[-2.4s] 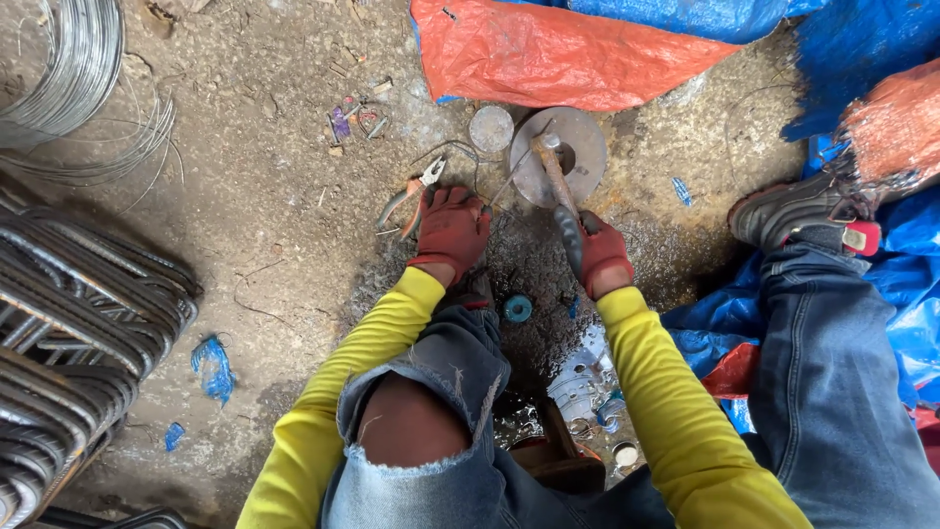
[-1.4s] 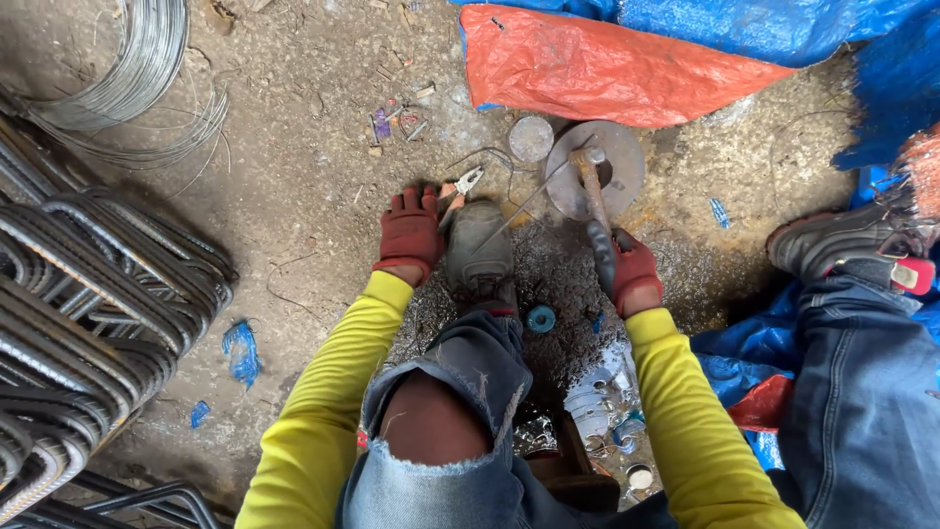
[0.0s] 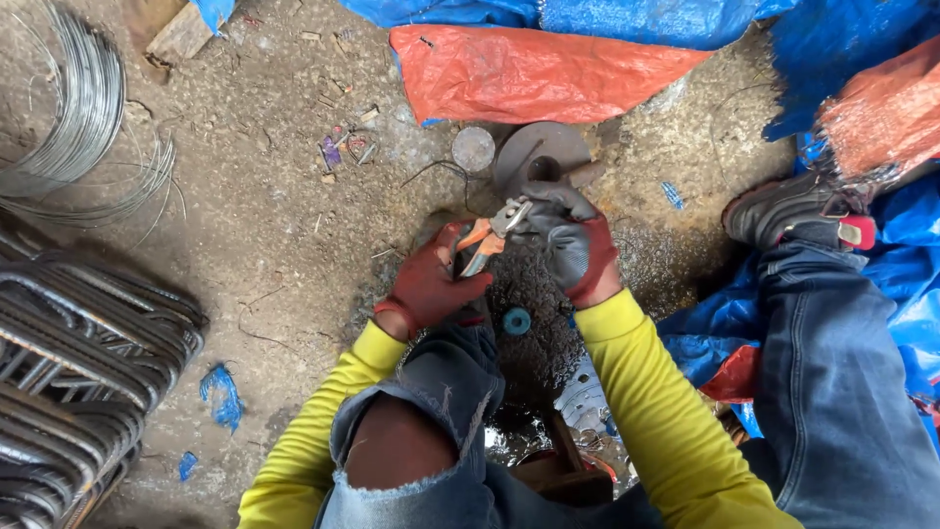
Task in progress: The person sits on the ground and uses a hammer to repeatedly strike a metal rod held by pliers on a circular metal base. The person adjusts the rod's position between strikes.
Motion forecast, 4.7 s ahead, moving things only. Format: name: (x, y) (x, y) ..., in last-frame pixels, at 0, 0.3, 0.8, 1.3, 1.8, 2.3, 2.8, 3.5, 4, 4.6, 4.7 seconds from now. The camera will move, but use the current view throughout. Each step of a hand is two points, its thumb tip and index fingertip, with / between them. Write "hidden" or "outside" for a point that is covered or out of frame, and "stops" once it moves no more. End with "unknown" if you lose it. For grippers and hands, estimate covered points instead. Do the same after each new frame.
orange-handled pliers: (492, 234) (493, 233) (493, 232) (493, 230) (496, 235) (491, 233) (475, 234) (472, 224) (474, 222) (481, 203) (481, 203)
thin metal rod: (521, 165) (521, 165) (521, 165) (521, 165) (521, 165) (521, 165) (521, 165) (508, 179) (508, 174) (510, 167) (510, 166)
left hand: (491, 280)/(472, 221) (487, 267)/(469, 217) (496, 265)/(472, 214) (486, 261)/(471, 245) (500, 271)/(492, 245) (496, 269)/(490, 238) (482, 272)/(466, 229) (477, 254)/(455, 217) (481, 253)/(455, 218) (487, 232)/(475, 205) (488, 231)/(475, 204)
right hand: (530, 217)/(529, 192) (538, 212)/(534, 193) (534, 218)/(529, 200) (534, 215)/(528, 198) (539, 219)/(534, 202) (537, 215)/(532, 198) (540, 204)/(534, 188) (539, 166)/(522, 154) (533, 146)/(525, 128) (538, 161)/(524, 145) (537, 161)/(524, 142)

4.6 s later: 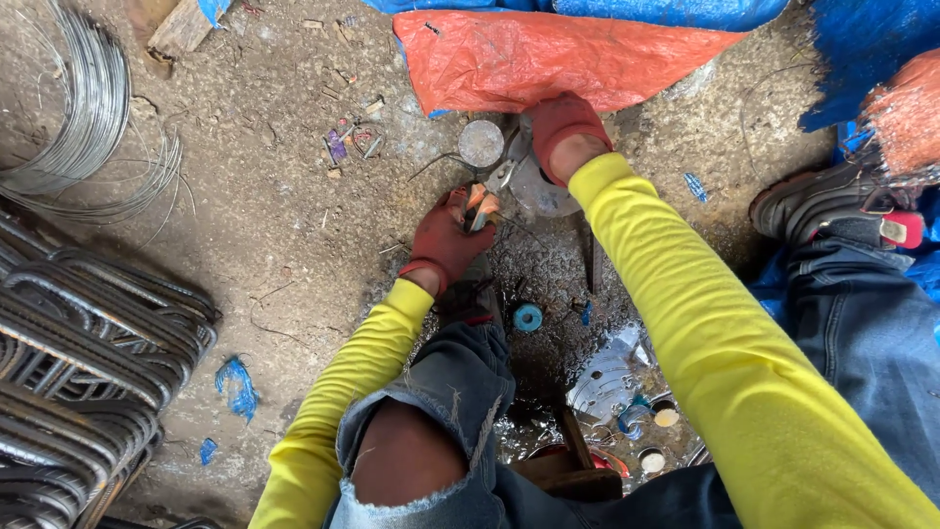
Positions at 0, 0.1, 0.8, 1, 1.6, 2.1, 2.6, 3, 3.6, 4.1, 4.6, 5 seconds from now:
metal-handled hammer: (590, 247) (590, 247) (590, 247) (590, 247) (590, 247) (590, 247) (649, 229) (616, 258) (571, 243) (562, 210) stops
thin metal rod: (515, 159) (515, 159) (518, 163) (517, 164) (518, 164) (558, 174) stops
left hand: (492, 227)/(480, 197) (493, 226)/(480, 197) (494, 225)/(480, 193) (495, 222)/(482, 192) (491, 226)/(475, 187) (489, 224)/(471, 188) (486, 223)/(474, 181) (486, 219)/(475, 178) (483, 216)/(470, 171) (482, 220)/(467, 176) stops
right hand: (548, 149)/(534, 131) (547, 148)/(533, 128) (548, 155)/(529, 127) (547, 154)/(529, 126) (543, 146)/(529, 126) (587, 221)/(616, 208) (583, 247)/(594, 249) (564, 259)/(557, 264) (546, 277)/(550, 277) (549, 231)/(552, 235) (540, 226)/(542, 232) (541, 231)/(542, 236)

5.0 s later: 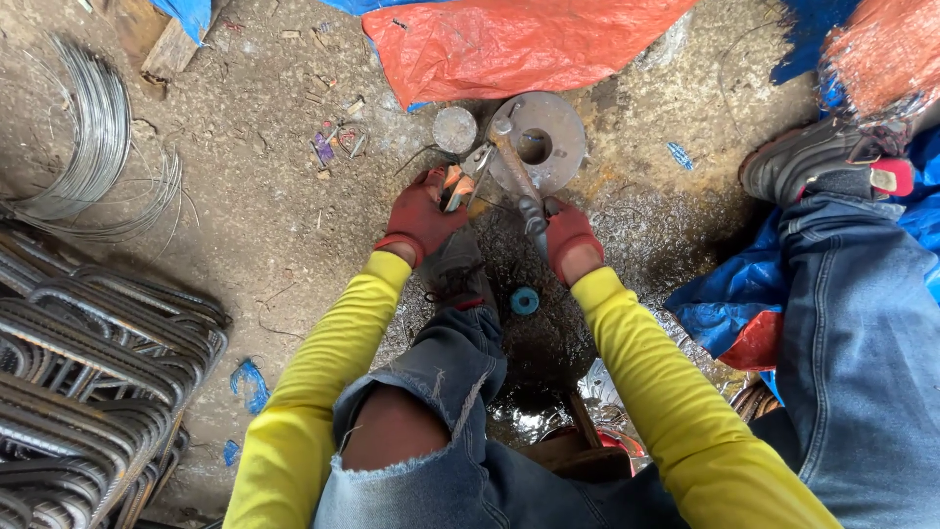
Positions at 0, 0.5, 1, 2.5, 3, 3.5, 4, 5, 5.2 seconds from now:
orange-handled pliers: (463, 175) (464, 177) (469, 179) (467, 194) (478, 212) (332, 219) (312, 119) (324, 113) (296, 107)
metal-handled hammer: (521, 178) (523, 178) (528, 194) (515, 171) (426, 104) (299, 134) (537, 191) (442, 185) (442, 185)
left hand: (467, 207)/(446, 169) (467, 205)/(447, 166) (460, 211)/(446, 166) (478, 221)/(475, 226) (482, 242)/(477, 226) (374, 247)/(360, 225) (323, 135)/(303, 137) (328, 132)/(312, 118) (316, 134)/(295, 122)
right hand: (526, 213)/(529, 219) (527, 214)/(528, 219) (532, 222)/(533, 228) (524, 221)/(533, 226) (483, 186)/(499, 177) (447, 202)/(456, 189) (574, 231)/(602, 214) (474, 264)/(476, 238) (480, 254)/(480, 231)

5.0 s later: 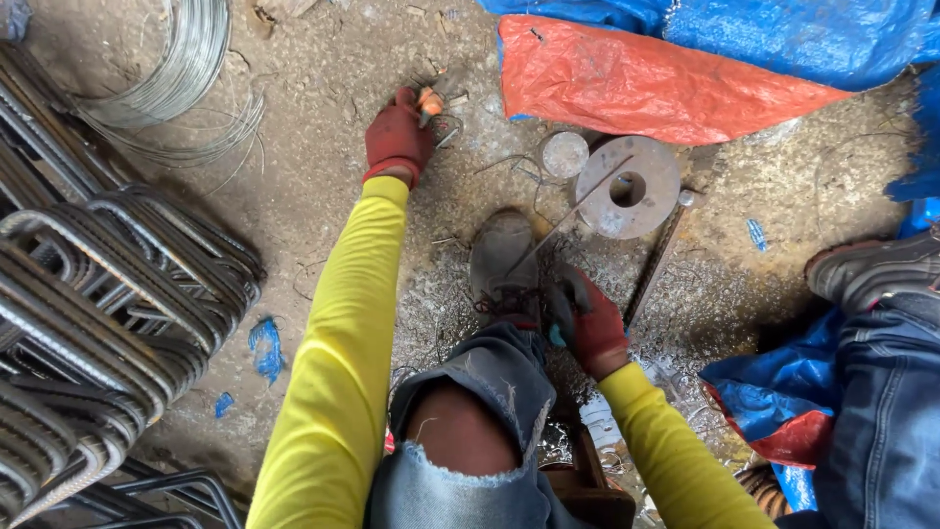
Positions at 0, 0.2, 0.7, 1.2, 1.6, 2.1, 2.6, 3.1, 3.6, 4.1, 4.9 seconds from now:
orange-handled pliers: (429, 103) (408, 91) (429, 101) (534, 231) (547, 234) (546, 232) (544, 240) (556, 244) (540, 240) (529, 221) (553, 211)
thin metal rod: (571, 213) (571, 213) (571, 213) (571, 213) (571, 213) (571, 213) (571, 213) (571, 213) (571, 213) (596, 199) (588, 198)
left hand: (427, 123)/(416, 105) (418, 123)/(402, 105) (426, 119)/(414, 107) (540, 259)/(537, 242) (551, 250)/(542, 225) (544, 259)/(526, 248) (541, 260)/(521, 257) (565, 268)/(551, 236) (541, 276)/(528, 250) (540, 253)/(526, 235) (549, 237)/(538, 201)
right hand: (552, 295)/(559, 269) (563, 288)/(565, 263) (544, 295)/(548, 273) (547, 244)/(559, 229) (581, 222)/(606, 188) (592, 216)/(637, 177) (588, 224)/(621, 183) (596, 221)/(622, 187) (623, 234)/(636, 212) (553, 241)/(558, 232) (546, 234)/(542, 229)

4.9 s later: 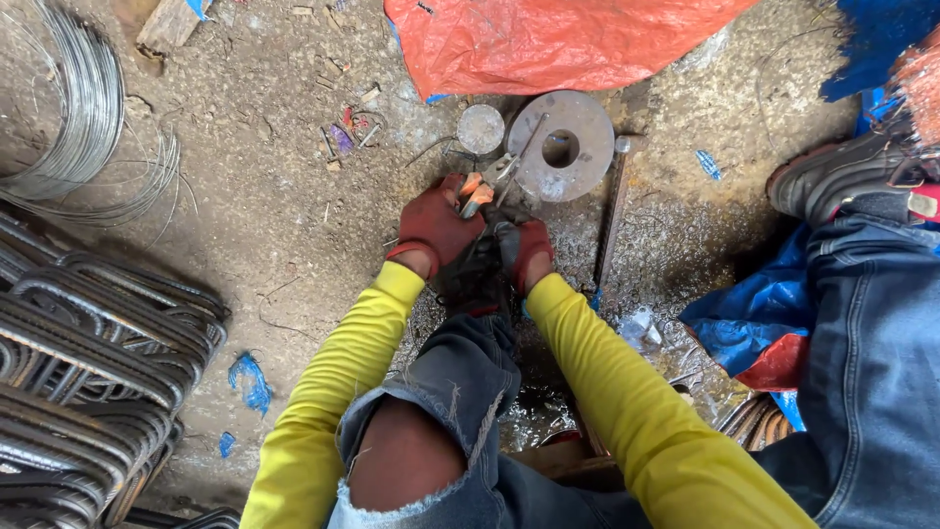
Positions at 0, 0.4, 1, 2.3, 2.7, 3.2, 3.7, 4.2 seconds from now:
metal-handled hammer: (613, 212) (613, 212) (613, 212) (613, 212) (661, 208) (523, 260) (521, 319) (558, 211)
thin metal rod: (517, 165) (516, 169) (516, 170) (508, 201) stops
right hand: (488, 209)/(486, 204) (489, 215)/(490, 213) (486, 217)/(487, 213) (580, 216)/(581, 210) (619, 234)/(632, 217) (543, 245)/(553, 240) (568, 235)/(571, 256) (558, 204)/(565, 204)

